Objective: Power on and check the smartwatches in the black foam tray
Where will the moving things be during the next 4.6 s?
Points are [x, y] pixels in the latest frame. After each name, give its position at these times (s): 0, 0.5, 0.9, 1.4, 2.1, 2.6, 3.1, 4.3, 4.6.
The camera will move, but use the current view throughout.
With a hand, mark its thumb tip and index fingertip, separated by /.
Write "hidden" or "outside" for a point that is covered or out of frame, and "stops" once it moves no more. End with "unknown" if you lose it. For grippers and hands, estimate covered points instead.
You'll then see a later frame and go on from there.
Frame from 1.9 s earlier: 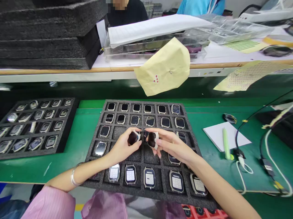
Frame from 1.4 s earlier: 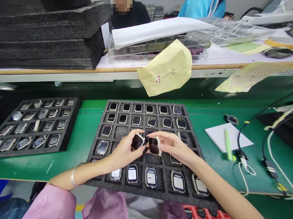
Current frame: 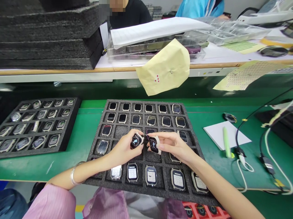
left hand: [141, 146]/[144, 137] [141, 145]/[144, 134] [141, 143]/[142, 134] [138, 143]/[140, 131] [137, 144]/[140, 135] [139, 142]/[139, 135] [140, 146]/[139, 137] [110, 147]/[108, 144] [108, 144]/[108, 144]
right hand: [157, 146]/[148, 134] [158, 145]/[150, 134] [156, 143]/[148, 133] [156, 141]/[148, 128] [154, 141]/[148, 129] [155, 157]/[147, 140] [152, 176]/[152, 163] [126, 147]/[122, 145] [119, 154]/[120, 149]

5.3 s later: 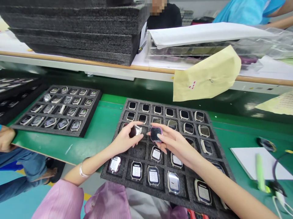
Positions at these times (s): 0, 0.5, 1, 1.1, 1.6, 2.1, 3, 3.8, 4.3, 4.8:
silver smartwatch: [136, 131] [137, 134] [136, 135] [136, 134] [136, 135] [136, 135] [138, 132] [138, 133] [130, 128] [132, 131]
purple smartwatch: [156, 134] [157, 138] [156, 139] [156, 139] [154, 141] [152, 142] [154, 137] [156, 138] [138, 148] [141, 149]
left hand: [144, 135]/[143, 123] [142, 140]/[144, 125] [139, 141]/[144, 130] [139, 141]/[144, 130] [139, 141]/[143, 131] [139, 141]/[143, 132] [140, 137]/[142, 126] [139, 139]/[142, 129] [136, 133]/[134, 123] [136, 136]/[136, 127]
right hand: [157, 133]/[151, 123] [158, 139]/[152, 129] [159, 141]/[152, 130] [159, 142]/[151, 129] [155, 144]/[148, 132] [153, 146]/[147, 134] [158, 136]/[150, 127] [155, 138]/[150, 128] [139, 160]/[135, 142] [154, 138]/[155, 133]

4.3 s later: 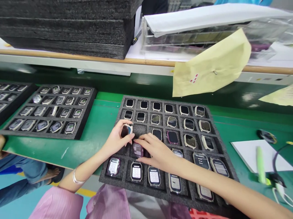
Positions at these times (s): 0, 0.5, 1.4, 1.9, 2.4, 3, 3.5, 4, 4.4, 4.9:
silver smartwatch: [127, 130] [130, 132] [140, 137] [141, 139] [142, 142] [140, 142] [139, 140] [140, 136] [142, 138] [137, 139]
silver smartwatch: [157, 134] [155, 133] [167, 140] [167, 143] [164, 145] [166, 145] [170, 147] [165, 139] [166, 140] [162, 143]
left hand: [135, 133]/[132, 123] [134, 137]/[134, 127] [147, 140]/[147, 123] [147, 143]/[150, 129] [146, 146]/[151, 134] [145, 146]/[150, 134] [144, 144]/[147, 132] [144, 140]/[146, 127] [143, 141]/[147, 129] [144, 143]/[145, 132]
right hand: [139, 161]/[134, 143] [153, 136]/[155, 131] [166, 140]/[157, 127] [166, 145]/[158, 131] [164, 148]/[155, 134] [164, 149]/[156, 134] [167, 151]/[158, 136] [166, 139]/[156, 129] [165, 141]/[158, 125] [164, 141]/[155, 128]

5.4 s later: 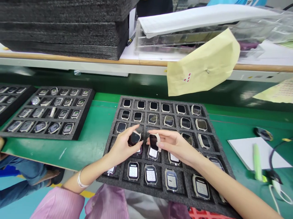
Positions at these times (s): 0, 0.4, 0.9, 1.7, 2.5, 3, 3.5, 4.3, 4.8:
silver smartwatch: [134, 139] [133, 140] [133, 139] [128, 135] [135, 139] [135, 141] [136, 141] [134, 140] [117, 146]
silver smartwatch: [154, 142] [154, 143] [155, 141] [155, 140] [155, 139] [155, 142] [156, 141] [156, 132] [152, 143]
left hand: [140, 141]/[140, 125] [137, 142]/[142, 129] [137, 142]/[141, 130] [134, 137]/[138, 126] [136, 136]/[142, 127] [136, 142]/[143, 129] [138, 143]/[144, 130] [141, 142]/[142, 130] [121, 156]/[124, 140]
right hand: [156, 145]/[149, 132] [155, 147]/[149, 133] [156, 145]/[149, 132] [156, 144]/[149, 131] [159, 135]/[151, 126] [158, 139]/[151, 128] [156, 146]/[151, 127] [155, 138]/[150, 124] [173, 136]/[170, 134]

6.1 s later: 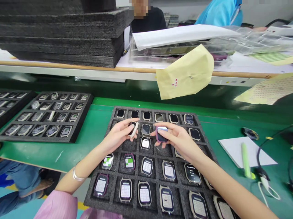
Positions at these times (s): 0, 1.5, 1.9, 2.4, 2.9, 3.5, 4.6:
purple smartwatch: [162, 134] [155, 138] [157, 140] [158, 140] [157, 141] [159, 139] [155, 141]
silver smartwatch: [133, 129] [130, 134] [130, 136] [129, 135] [128, 134] [127, 133] [134, 137]
left hand: [136, 125]/[139, 119] [136, 139]/[137, 128] [134, 141]/[136, 133] [134, 139]/[136, 131] [133, 139]/[135, 130] [133, 137]/[134, 127] [136, 140]/[138, 130]
right hand: [158, 129]/[154, 125] [156, 136]/[149, 129] [158, 138]/[151, 132] [159, 139]/[151, 132] [158, 140]/[151, 132] [160, 137]/[153, 130] [156, 139]/[149, 125]

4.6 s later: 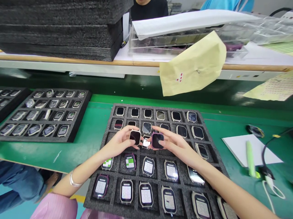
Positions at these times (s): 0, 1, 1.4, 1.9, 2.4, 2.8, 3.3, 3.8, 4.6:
purple smartwatch: [157, 141] [157, 145] [158, 144] [165, 150] [161, 144] [165, 146] [158, 141] [158, 143] [164, 146]
silver smartwatch: [135, 137] [131, 139] [129, 136] [129, 137] [129, 138] [128, 137] [137, 138] [137, 139] [134, 140]
right hand: [159, 139]/[151, 124] [157, 149]/[151, 136] [159, 145]/[153, 134] [167, 159]/[154, 142] [163, 147]/[157, 136] [166, 147]/[159, 136] [159, 140]/[151, 128] [158, 142]/[150, 130] [165, 153]/[158, 140]

